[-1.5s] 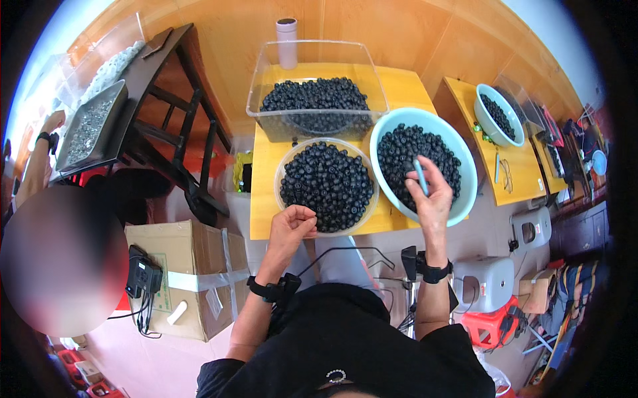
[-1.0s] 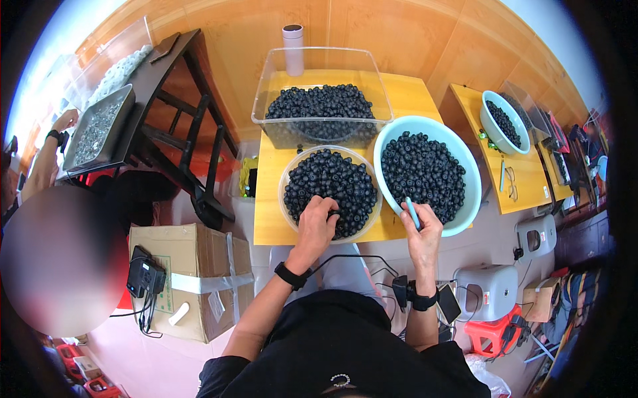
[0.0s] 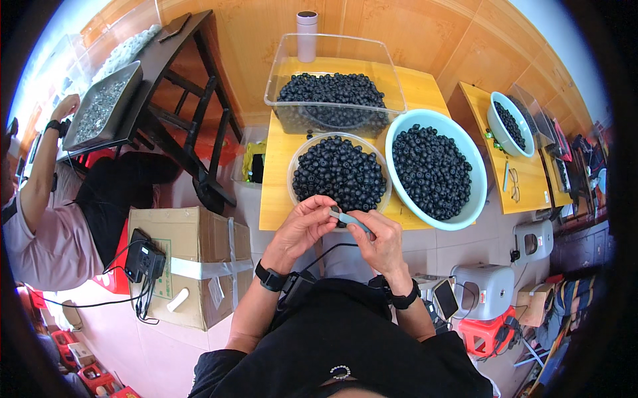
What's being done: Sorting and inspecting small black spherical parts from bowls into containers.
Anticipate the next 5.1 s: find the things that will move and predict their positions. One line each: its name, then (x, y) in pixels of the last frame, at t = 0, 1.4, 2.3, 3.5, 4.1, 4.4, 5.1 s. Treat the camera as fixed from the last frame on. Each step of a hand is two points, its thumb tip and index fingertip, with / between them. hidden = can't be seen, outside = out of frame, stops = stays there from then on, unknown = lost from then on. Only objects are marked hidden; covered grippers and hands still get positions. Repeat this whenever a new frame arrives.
light blue craft knife: (349, 220) (361, 231) (433, 202) (353, 218) (350, 217) (374, 207) (358, 217)
small black bead: (335, 210) (347, 233) hidden hidden hidden hidden hidden
small black bead: hidden hidden hidden (339, 208) (337, 210) (335, 217) (343, 237)
left hand: (325, 208)/(331, 200) (342, 230)/(342, 222) (344, 183)/(345, 173) (329, 204)/(335, 200) (327, 207)/(332, 201) (326, 212)/(331, 206) (335, 233)/(338, 224)
right hand: (350, 227)/(353, 216) (349, 240)/(350, 229) (424, 205)/(427, 196) (355, 225)/(357, 212) (354, 223)/(356, 210) (375, 211)/(375, 203) (345, 232)/(340, 231)

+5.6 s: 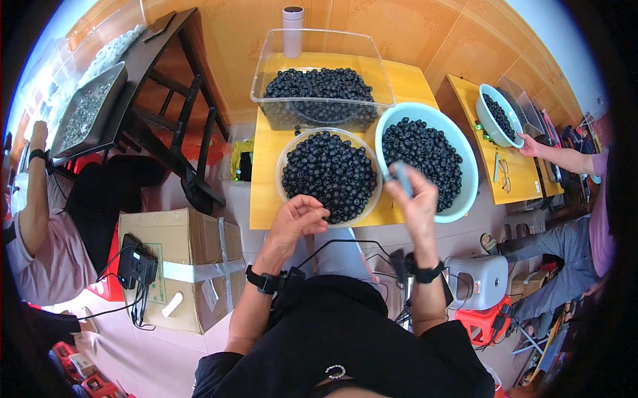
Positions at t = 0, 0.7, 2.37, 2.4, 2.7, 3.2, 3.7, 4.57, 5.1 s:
light blue craft knife: (404, 180) (417, 189) (347, 216) (346, 216) (346, 217) (367, 193) (342, 219) (352, 222) (417, 185)
left hand: (322, 213)/(321, 206) (328, 192)/(325, 185) (322, 207)/(327, 199) (322, 207)/(327, 199) (320, 208)/(324, 200) (318, 217)/(321, 210) (317, 209)/(320, 203) (331, 219)/(331, 213) (335, 190)/(335, 179)
right hand: (387, 186)/(393, 168) (410, 190)/(412, 185) (349, 223)/(351, 210) (350, 223)/(351, 210) (349, 223)/(350, 210) (372, 198)/(373, 192) (348, 226)/(348, 212) (351, 224)/(350, 211) (413, 191)/(415, 181)

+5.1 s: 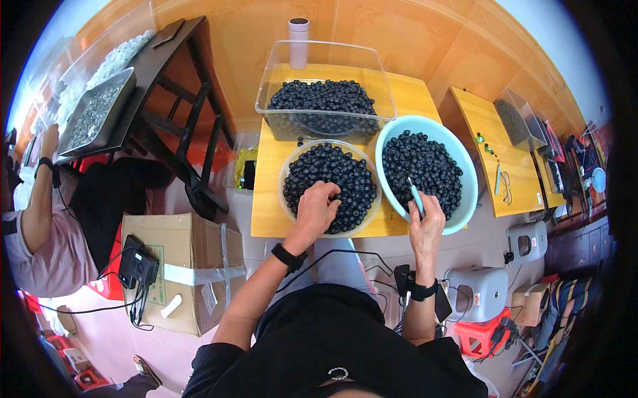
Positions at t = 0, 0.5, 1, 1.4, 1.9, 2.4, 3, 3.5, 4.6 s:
light blue craft knife: (417, 198) (417, 199) (376, 207) (348, 223) (346, 222) (343, 220) (360, 213) (339, 230) (422, 199)
small black bead: hidden hidden (329, 207) (331, 213) (330, 214) (326, 215) (321, 223) hidden hidden
left hand: (336, 201)/(337, 190) (338, 199)/(339, 192) (321, 207)/(328, 196) (321, 213)/(327, 203) (320, 214)/(324, 205) (318, 215)/(318, 212) (313, 221)/(314, 214) (320, 241)/(320, 229) (337, 209)/(333, 201)
right hand: (413, 204)/(416, 194) (411, 204)/(414, 196) (380, 215)/(379, 205) (352, 229)/(352, 217) (350, 229)/(350, 217) (347, 226)/(347, 212) (354, 216)/(353, 205) (326, 242)/(326, 237) (411, 203)/(414, 194)

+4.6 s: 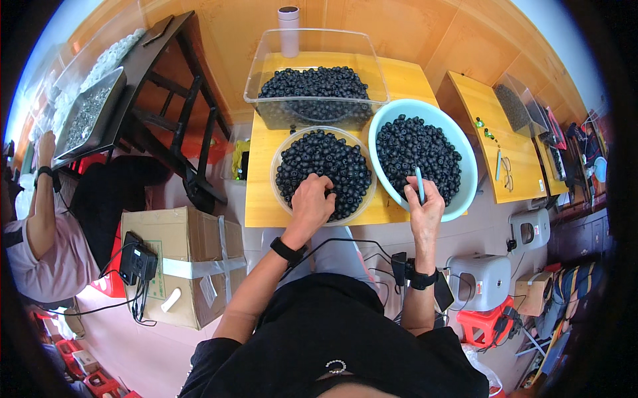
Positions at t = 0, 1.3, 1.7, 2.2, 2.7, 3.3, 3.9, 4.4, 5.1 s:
light blue craft knife: (420, 185) (331, 210) (331, 212) (347, 200) (330, 212) (351, 196) (413, 185) (412, 185) (385, 208)
left hand: (332, 196)/(329, 188) (307, 204)/(311, 195) (306, 207)/(309, 201) (302, 207)/(304, 198) (303, 205)/(306, 197) (307, 201)/(306, 193) (310, 191)/(310, 183) (311, 193)/(314, 183) (339, 208)/(349, 196)
right hand: (409, 188)/(412, 179) (334, 217)/(336, 204) (334, 218)/(334, 206) (349, 205)/(348, 193) (333, 220)/(335, 206) (356, 204)/(358, 191) (416, 191)/(417, 184) (415, 193)/(417, 184) (382, 210)/(381, 200)

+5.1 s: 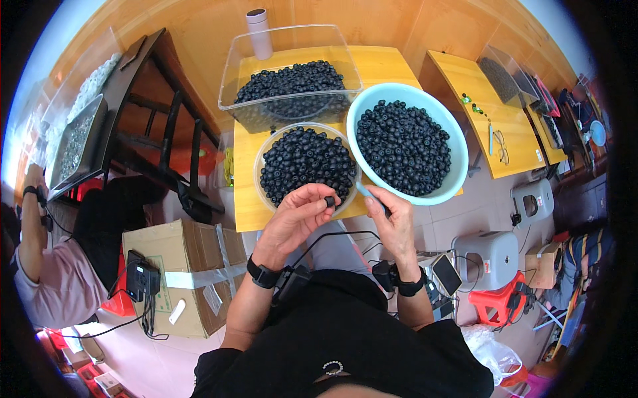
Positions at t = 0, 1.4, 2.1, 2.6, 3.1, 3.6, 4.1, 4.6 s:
light blue craft knife: (370, 197) (441, 155) (424, 174) (352, 181) (306, 196) (306, 196) (333, 170) (307, 205)
small black bead: hidden hidden hidden (282, 185) (287, 189) (288, 193) (280, 205) (286, 198)
left hand: (320, 203)/(329, 189) (296, 205)/(295, 200) (317, 201)/(314, 191) (275, 186)/(279, 173) (278, 192)/(281, 181) (278, 194)/(279, 189) (272, 208)/(273, 202) (275, 198)/(276, 192)
right hand: (367, 199)/(365, 190) (421, 159)/(429, 141) (407, 176)/(406, 173) (359, 187)/(350, 182) (310, 203)/(308, 189) (312, 203)/(310, 187) (337, 176)/(335, 166) (314, 213)/(311, 196)

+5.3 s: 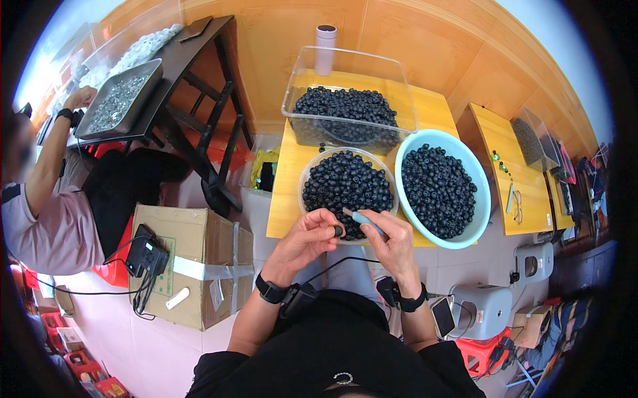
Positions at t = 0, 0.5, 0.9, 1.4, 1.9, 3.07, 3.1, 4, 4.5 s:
light blue craft knife: (364, 221) (420, 205) (438, 211) (436, 210) (370, 225) (381, 205) (382, 209) (359, 243) (461, 184)
small black bead: hidden hidden hidden hidden (344, 217) (344, 238) (342, 236) (347, 248) hidden
left hand: (329, 230)/(331, 222) (339, 223)/(338, 216) (331, 221)/(330, 214) (341, 227)/(346, 217) (335, 216)/(342, 207) (333, 230)/(341, 223) (333, 234)/(341, 226) (341, 242)/(345, 231) (330, 228)/(333, 219)
right hand: (363, 228)/(364, 213) (413, 207)/(420, 189) (433, 217)/(437, 208) (430, 217)/(436, 208) (375, 230)/(376, 218) (381, 217)/(380, 206) (386, 216)/(385, 206) (344, 253)/(345, 243) (451, 176)/(455, 165)

